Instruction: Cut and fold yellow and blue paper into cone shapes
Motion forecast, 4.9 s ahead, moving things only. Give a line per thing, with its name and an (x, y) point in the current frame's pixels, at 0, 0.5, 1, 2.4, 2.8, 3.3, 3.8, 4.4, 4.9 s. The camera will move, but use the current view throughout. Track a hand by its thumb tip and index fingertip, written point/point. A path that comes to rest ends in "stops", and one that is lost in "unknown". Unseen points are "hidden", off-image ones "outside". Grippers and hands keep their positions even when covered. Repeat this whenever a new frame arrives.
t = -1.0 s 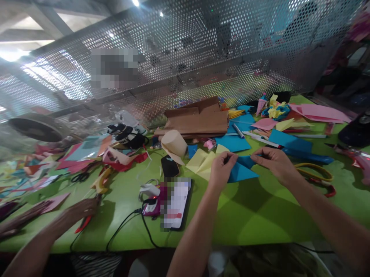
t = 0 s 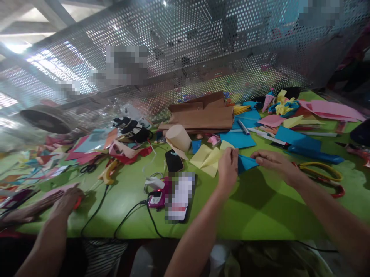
folded blue paper: (246, 163) (245, 164) (246, 155) (256, 164) (258, 156) (254, 162) stops
left hand: (237, 148)/(234, 160) (241, 148)/(240, 157) (244, 153)/(239, 158) (248, 159)/(248, 166) (239, 149)/(243, 152) (250, 157)/(253, 154) (248, 155)/(250, 156) (249, 158)/(253, 155) (250, 158)/(254, 155)

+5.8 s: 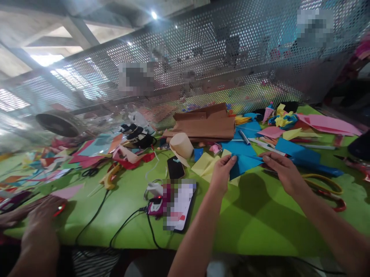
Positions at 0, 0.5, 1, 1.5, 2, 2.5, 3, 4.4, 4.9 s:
folded blue paper: (244, 164) (245, 166) (246, 166) (246, 166) (247, 167) (246, 167) (245, 166) (247, 168) (251, 168)
left hand: (238, 156)/(236, 160) (240, 158)/(238, 161) (241, 158)/(240, 162) (241, 157)/(239, 163) (241, 158)/(240, 161) (242, 158)/(240, 162) (239, 157)/(236, 161) (245, 160)/(245, 163) (249, 164)/(248, 164)
right hand: (263, 157)/(261, 159) (258, 161)/(259, 163) (258, 160)/(260, 167) (256, 164)/(257, 165) (256, 163)/(258, 168) (256, 164)/(260, 169) (258, 162)/(259, 167) (254, 166)/(256, 167) (255, 165)/(257, 167)

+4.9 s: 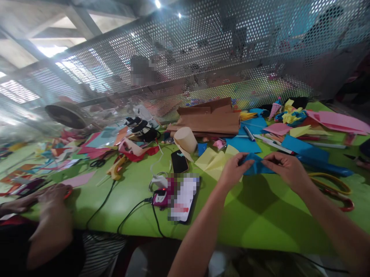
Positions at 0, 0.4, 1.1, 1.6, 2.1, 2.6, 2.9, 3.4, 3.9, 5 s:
folded blue paper: (256, 165) (262, 172) (267, 165) (256, 162) (257, 162) (258, 163) (253, 159) (252, 158) (250, 157) (254, 158)
left hand: (254, 160)/(252, 160) (256, 166)/(254, 171) (256, 159)/(253, 158) (253, 159)/(247, 167) (253, 160)/(247, 168) (252, 161)/(247, 168) (248, 158)/(242, 166) (249, 155)/(242, 166) (244, 153)/(242, 163) (251, 156)/(247, 165)
right hand: (261, 162)/(262, 164) (258, 165)/(258, 163) (270, 154)/(272, 156) (263, 158)/(265, 159) (263, 158)/(266, 161) (265, 155)/(264, 158) (264, 158)/(267, 163) (257, 161)/(263, 168) (252, 166)/(257, 172) (264, 157)/(266, 160)

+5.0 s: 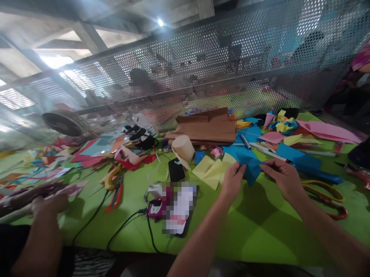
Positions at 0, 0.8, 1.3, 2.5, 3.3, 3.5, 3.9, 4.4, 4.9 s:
folded blue paper: (250, 165) (253, 172) (256, 178) (251, 162) (263, 175) (265, 179) (265, 179) (262, 174) (249, 159)
left hand: (247, 164)/(244, 173) (251, 169)/(244, 178) (253, 174)/(252, 181) (254, 168)/(251, 170) (251, 173)/(252, 178) (253, 176)/(253, 182) (253, 176)/(252, 182) (251, 172)/(250, 179) (248, 166)/(243, 173)
right hand: (260, 165)/(262, 168) (258, 167)/(259, 167) (257, 170)/(261, 171) (260, 166)/(266, 165) (259, 167)/(261, 165) (259, 166)/(262, 165) (255, 172)/(258, 171) (261, 164)/(263, 163) (254, 173)/(258, 173)

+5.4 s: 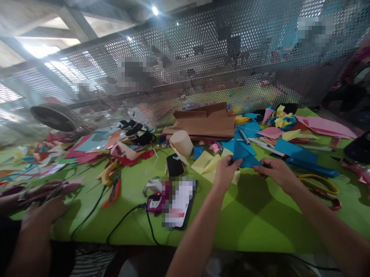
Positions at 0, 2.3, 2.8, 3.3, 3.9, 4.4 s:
large scissors with red and yellow handles: (318, 188) hidden hidden hidden (289, 184) (288, 186)

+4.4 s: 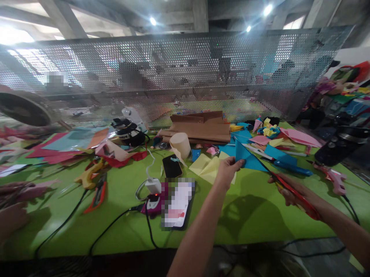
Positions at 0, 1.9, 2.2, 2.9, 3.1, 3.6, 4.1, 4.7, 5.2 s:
folded blue paper: (246, 156) (254, 163) (259, 168) (255, 168) (253, 166) (250, 163) (249, 162) (255, 167) (258, 169)
large scissors with red and yellow handles: (279, 179) (282, 174) (281, 164) (280, 168) (282, 173) (278, 182) (278, 182) (275, 177) (274, 176)
left hand: (247, 159)/(239, 167) (254, 165)/(249, 169) (259, 169)/(255, 171) (250, 160)/(245, 167) (248, 158)/(243, 165) (245, 157)/(241, 164) (244, 156)/(240, 164) (251, 160)/(247, 167) (253, 162)/(250, 168)
right hand: (279, 190)/(270, 179) (278, 181)/(271, 173) (269, 173)/(270, 162) (278, 181)/(270, 169) (285, 186)/(272, 177) (280, 191)/(269, 186) (280, 189)/(268, 187) (275, 182)/(264, 172) (272, 183)/(263, 170)

